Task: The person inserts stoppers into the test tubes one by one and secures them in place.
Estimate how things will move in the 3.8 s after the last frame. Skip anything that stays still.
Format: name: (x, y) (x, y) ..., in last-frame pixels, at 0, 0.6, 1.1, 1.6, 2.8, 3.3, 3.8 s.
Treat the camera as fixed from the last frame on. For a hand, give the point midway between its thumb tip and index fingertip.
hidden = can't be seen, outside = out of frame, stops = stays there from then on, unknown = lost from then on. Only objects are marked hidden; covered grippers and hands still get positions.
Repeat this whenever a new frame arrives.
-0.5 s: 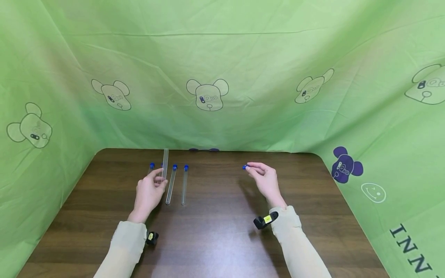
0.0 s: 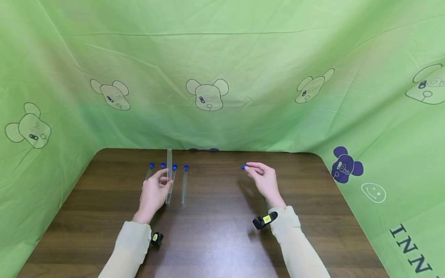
clear test tube: (170, 171) (181, 173) (186, 176) (194, 181) (210, 190) (214, 192) (213, 194)
blue stopper: (244, 168) (242, 168) (241, 169) (241, 169) (236, 172) (235, 172) (232, 172)
left hand: (183, 175) (194, 177) (199, 180) (206, 184) (222, 195) (225, 197) (225, 198)
right hand: (258, 166) (256, 167) (256, 167) (255, 167) (250, 169) (249, 169) (246, 169)

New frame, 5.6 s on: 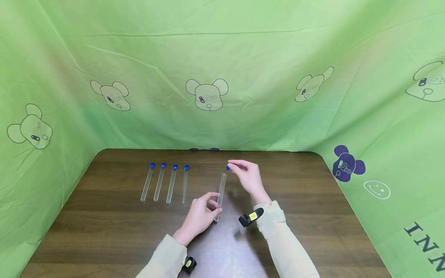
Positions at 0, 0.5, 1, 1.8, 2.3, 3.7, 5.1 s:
right hand: (241, 162) (237, 165) (237, 167) (232, 169) (230, 172) stops

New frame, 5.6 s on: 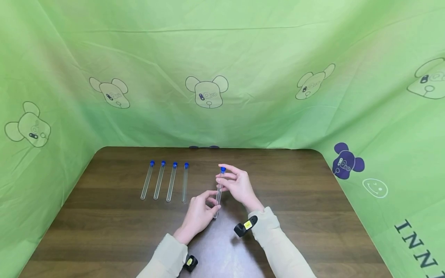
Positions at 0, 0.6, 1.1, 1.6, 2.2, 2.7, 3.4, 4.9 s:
clear test tube: (219, 195) (218, 195) (218, 197) (218, 199) (216, 194) (208, 187) (195, 182) (167, 177)
blue stopper: (223, 169) (222, 170) (222, 172) (223, 173) (220, 169) (210, 163) (196, 158) (167, 154)
left hand: (231, 199) (230, 199) (230, 201) (231, 202) (228, 199) (221, 193) (207, 187) (180, 183)
right hand: (229, 172) (228, 172) (229, 174) (230, 175) (231, 174) (233, 174) (237, 173) (249, 168)

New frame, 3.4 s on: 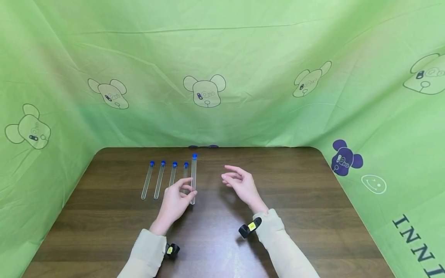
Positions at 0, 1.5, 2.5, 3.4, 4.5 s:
clear test tube: (194, 181) (166, 176) (142, 177) (135, 181) (133, 180)
blue stopper: (195, 157) (166, 154) (142, 153) (137, 161) (137, 164)
left hand: (207, 185) (179, 182) (154, 179) (146, 184) (147, 182)
right hand: (236, 171) (247, 167) (252, 165) stops

